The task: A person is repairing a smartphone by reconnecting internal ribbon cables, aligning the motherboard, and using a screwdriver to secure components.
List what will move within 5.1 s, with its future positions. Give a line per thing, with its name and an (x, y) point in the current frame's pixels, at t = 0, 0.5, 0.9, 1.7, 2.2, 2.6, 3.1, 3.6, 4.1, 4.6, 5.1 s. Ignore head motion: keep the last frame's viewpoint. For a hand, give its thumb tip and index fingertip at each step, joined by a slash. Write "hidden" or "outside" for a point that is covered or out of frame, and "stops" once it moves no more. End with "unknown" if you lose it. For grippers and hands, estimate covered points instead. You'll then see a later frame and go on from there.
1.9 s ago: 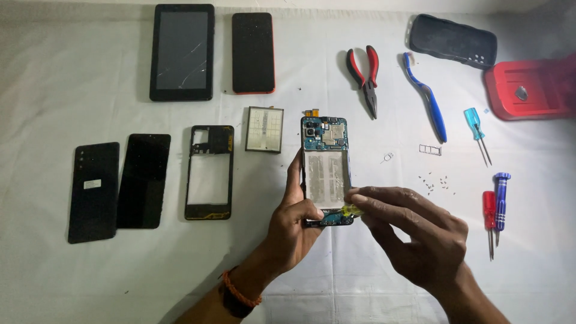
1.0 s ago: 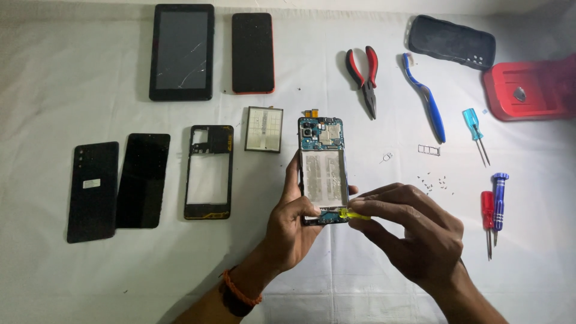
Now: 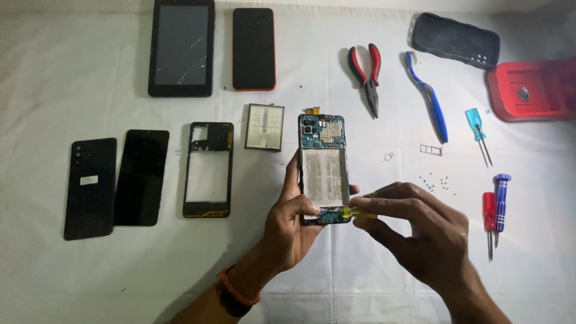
yellow screwdriver: (356, 214) (365, 213) (368, 211) (352, 209) (352, 210) (364, 207) stops
left hand: (315, 210)/(313, 146) (318, 215)/(310, 137) (322, 220)/(308, 136) stops
right hand: (351, 219)/(358, 201) (359, 223)/(391, 211) (390, 212)/(382, 198) (357, 214)/(358, 196) (350, 216)/(357, 198) (365, 209)/(376, 186) (368, 210)/(375, 193) (367, 210)/(372, 194) (367, 207)/(377, 190) stops

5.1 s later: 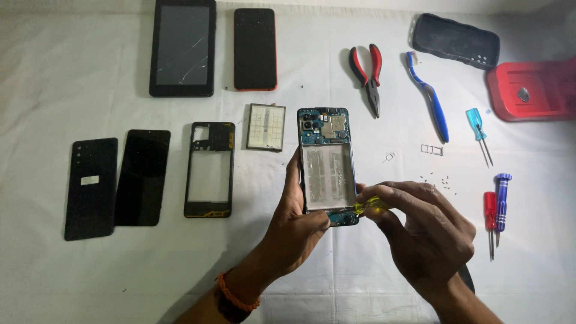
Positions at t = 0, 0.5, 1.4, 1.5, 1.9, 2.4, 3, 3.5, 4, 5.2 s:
open phone chassis with motherboard: (328, 167) (328, 168) (326, 168) (323, 160) (298, 148) (308, 153) (313, 158) (315, 156) stops
yellow screwdriver: (364, 206) (353, 214) (355, 213) (384, 200) (386, 196) (433, 148) (398, 123) stops
left hand: (325, 220)/(321, 141) (330, 217)/(322, 143) (327, 218)/(315, 145) (328, 214)/(318, 136) (312, 197)/(292, 128) (315, 205)/(306, 135) (317, 208)/(310, 132) (323, 203)/(308, 134) (321, 206)/(307, 136) (320, 208)/(299, 132)
right hand: (367, 204)/(377, 189) (349, 221)/(362, 201) (350, 216)/(358, 203) (397, 193)/(417, 175) (373, 187)/(382, 170) (427, 133)/(439, 118) (400, 113)/(403, 103) (355, 207)/(354, 202) (347, 206)/(349, 201) (346, 205)/(347, 193)

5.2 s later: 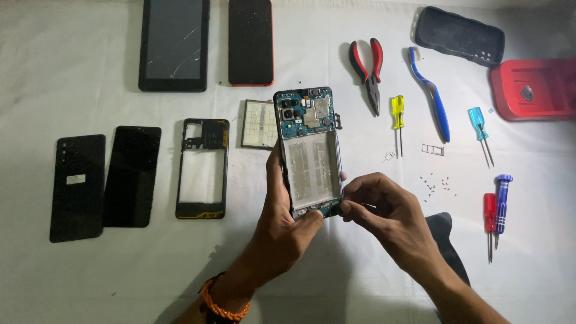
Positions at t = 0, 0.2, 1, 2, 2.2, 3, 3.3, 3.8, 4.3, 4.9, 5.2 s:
open phone chassis with motherboard: (309, 154) (308, 154) (305, 155) (306, 156) (306, 157) (307, 156) (309, 157) (322, 164) (347, 180) (353, 186) (345, 182)
left hand: (317, 213)/(296, 132) (317, 213)/(298, 135) (314, 216)/(297, 138) (315, 218)/(298, 142) (317, 219)/(301, 144) (319, 218)/(298, 143) (320, 220)/(299, 142) (328, 223)/(314, 143) (345, 236)/(339, 157) (352, 240)/(345, 162) (341, 236)/(335, 157)
right hand: (344, 208)/(345, 195) (342, 206)/(344, 197) (341, 203)/(344, 198) (342, 204)/(346, 200) (342, 204)/(346, 200) (345, 207)/(350, 201) (355, 199)/(351, 195) (353, 201)/(355, 192) (388, 175)/(376, 171) (384, 176)/(381, 178) (377, 188)/(373, 176)

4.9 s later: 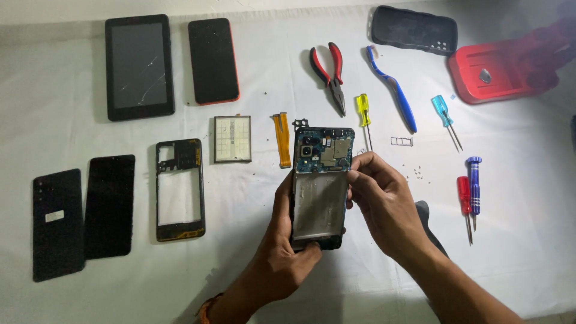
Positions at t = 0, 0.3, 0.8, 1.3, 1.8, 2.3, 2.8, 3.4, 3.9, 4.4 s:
open phone chassis with motherboard: (320, 188) (311, 185) (297, 177) (292, 175) (292, 174) (302, 178) (312, 185) (300, 176) (302, 180) (305, 177)
left hand: (322, 240)/(308, 166) (311, 238)/(297, 162) (307, 227)/(295, 162) (297, 230)/(283, 154) (296, 228)/(286, 157) (308, 229)/(296, 161) (316, 237)/(315, 171) (295, 216)/(291, 154) (278, 183)/(300, 172) (282, 183)/(293, 157)
right hand: (351, 174)/(349, 176) (343, 187)/(341, 175) (329, 207)/(327, 180) (324, 215)/(323, 175) (323, 215)/(325, 174) (336, 186)/(332, 184) (341, 181)/(337, 188) (330, 178)/(321, 177) (329, 180)/(321, 176) (333, 176)/(313, 168)

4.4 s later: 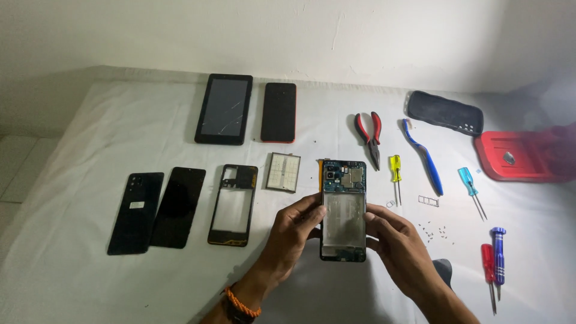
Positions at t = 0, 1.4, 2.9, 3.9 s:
open phone chassis with motherboard: (343, 211) (321, 225) (323, 229) (324, 231)
small black camera lens bracket: hidden (341, 172) (353, 192) (363, 194)
left hand: (325, 209)/(335, 192) (299, 193)/(348, 205) (305, 195)/(342, 195) (306, 199)/(324, 176)
right hand: (368, 213)/(349, 205) (343, 228)/(327, 220) (364, 193)/(363, 186) (370, 194)/(368, 189)

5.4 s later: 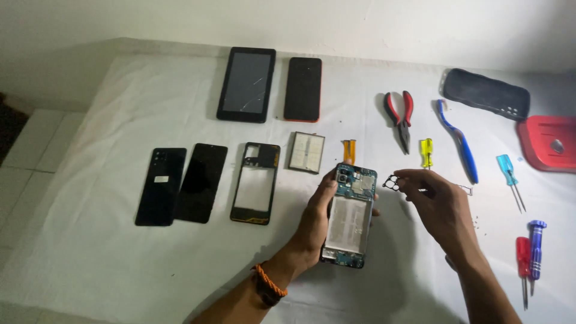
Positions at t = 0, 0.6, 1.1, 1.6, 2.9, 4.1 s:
open phone chassis with motherboard: (349, 216) (346, 228) (347, 235) (354, 251) (375, 257) (375, 257)
small black camera lens bracket: (392, 183) (397, 180) (401, 179) (399, 180) (394, 192) (384, 197)
black plastic phone midframe: (256, 183) (256, 183) (256, 183) (256, 183) (351, 207) (372, 241)
left hand: (335, 180)/(354, 167) (340, 193)/(346, 206) (334, 207)/(330, 200) (337, 224)/(331, 213) (345, 180)/(352, 204) (374, 207)/(383, 194)
right hand: (402, 185)/(396, 176) (409, 182)/(403, 175) (408, 181)/(403, 173) (408, 183)/(403, 172) (395, 194)/(392, 179) (383, 203)/(383, 193)

